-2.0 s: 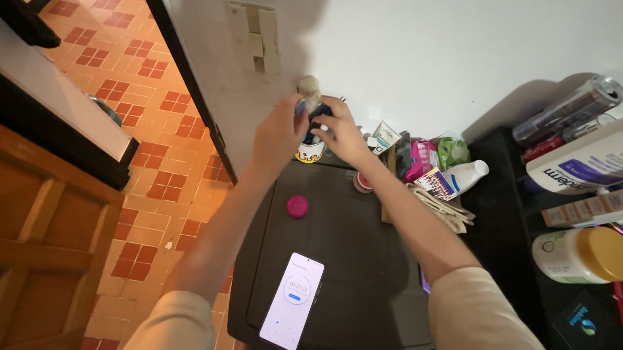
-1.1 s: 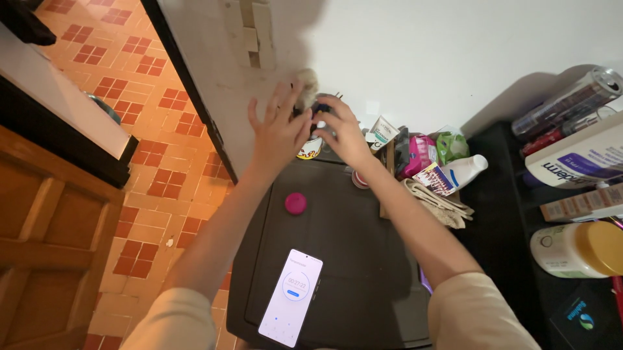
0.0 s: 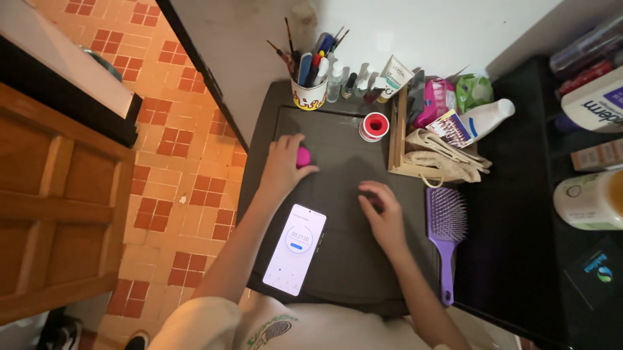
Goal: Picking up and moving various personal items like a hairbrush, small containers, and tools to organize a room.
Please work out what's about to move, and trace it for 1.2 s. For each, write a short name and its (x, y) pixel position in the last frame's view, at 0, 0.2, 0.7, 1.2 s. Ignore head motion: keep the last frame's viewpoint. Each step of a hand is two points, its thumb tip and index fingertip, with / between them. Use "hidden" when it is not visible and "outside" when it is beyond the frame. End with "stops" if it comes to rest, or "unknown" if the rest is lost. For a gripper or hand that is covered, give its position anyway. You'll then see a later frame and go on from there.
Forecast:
round pink container: (302, 157) (304, 143) (304, 122) (305, 123)
left hand: (317, 167)/(302, 137) (313, 153)/(303, 128) (309, 143)/(295, 125) (242, 227)/(244, 216)
right hand: (362, 197)/(360, 187) (361, 190)/(360, 181) (363, 196)/(361, 186) (358, 253)/(355, 244)

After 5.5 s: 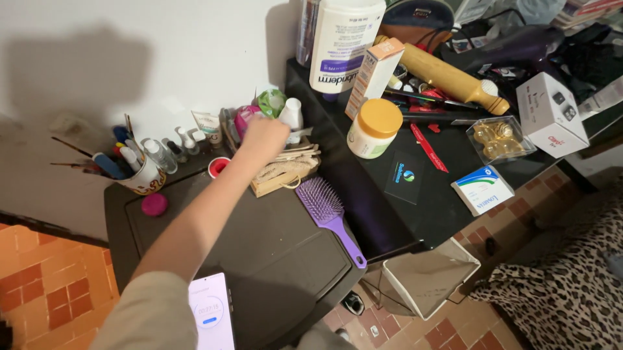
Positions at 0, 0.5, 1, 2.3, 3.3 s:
small flat printed packet: (297, 133) (301, 129) (263, 130) (303, 344) (342, 340)
gray plastic top drawer: hidden hidden hidden (303, 338) outside
left hand: (280, 137)/(280, 141) (287, 140)/(284, 133) (247, 140)/(248, 124) outside/(293, 349) outside/(320, 345)

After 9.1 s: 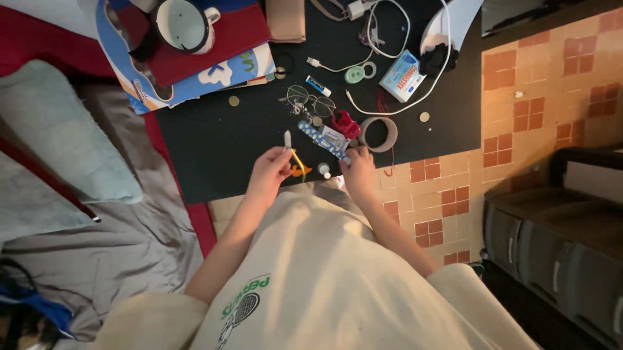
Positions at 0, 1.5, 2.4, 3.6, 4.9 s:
gold cuticle nippers: (294, 156) (325, 155) (364, 167) (301, 158) (421, 166)
blue floral nail file: (324, 142) (307, 145) (348, 157) (285, 154) (412, 151)
large white tape roll: (378, 133) (403, 136) (432, 148) (374, 63) (452, 165)
small tape roll: (369, 70) (369, 70) (369, 70) hidden (455, 171)
left hand: (292, 152)/(294, 151) (323, 148)/(322, 145) (362, 161)/(361, 159) (300, 155)/(302, 153) (424, 160)/(423, 159)
right hand: (340, 162)/(348, 156) (398, 159)/(392, 153) (434, 158)/(436, 150) (364, 75)/(364, 72) (465, 180)/(470, 162)

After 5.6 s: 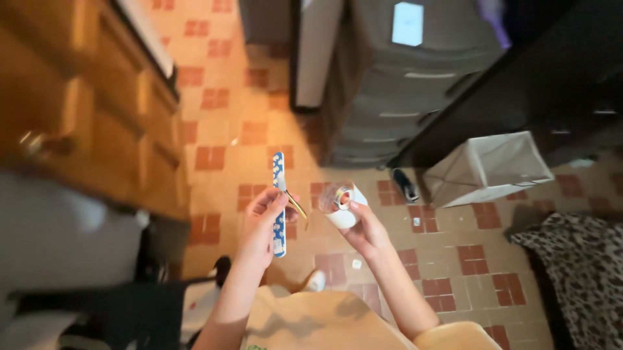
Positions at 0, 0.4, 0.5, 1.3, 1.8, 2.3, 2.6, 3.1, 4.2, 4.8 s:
gold cuticle nippers: (294, 202) (343, 107) (349, 63) outside outside outside outside hidden outside hidden
blue floral nail file: (279, 202) (329, 110) (335, 66) outside outside outside outside outside outside hidden
large white tape roll: (343, 205) (386, 141) (392, 102) outside outside (456, 4) (457, 4) outside outside outside
small tape roll: (343, 197) (389, 119) (395, 77) outside outside outside outside outside outside outside
left hand: (286, 195)/(287, 195) (337, 103)/(338, 105) (343, 62)/(344, 64) outside (390, 6)/(388, 0) outside outside outside outside outside
right hand: (348, 202)/(345, 194) (391, 128)/(385, 129) (396, 93)/(393, 96) outside outside outside/(449, 2) outside/(449, 3) outside outside outside

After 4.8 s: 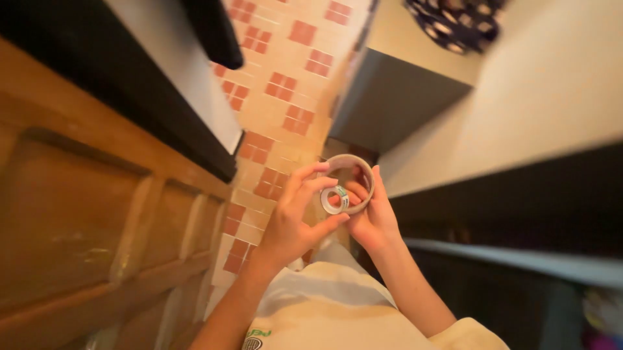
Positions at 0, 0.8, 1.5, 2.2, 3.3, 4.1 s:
large white tape roll: (348, 184) outside outside outside outside outside
small tape roll: (335, 199) outside outside outside outside outside
left hand: (348, 216)/(336, 182) outside outside outside outside outside
right hand: (377, 168)/(356, 173) outside outside outside outside outside

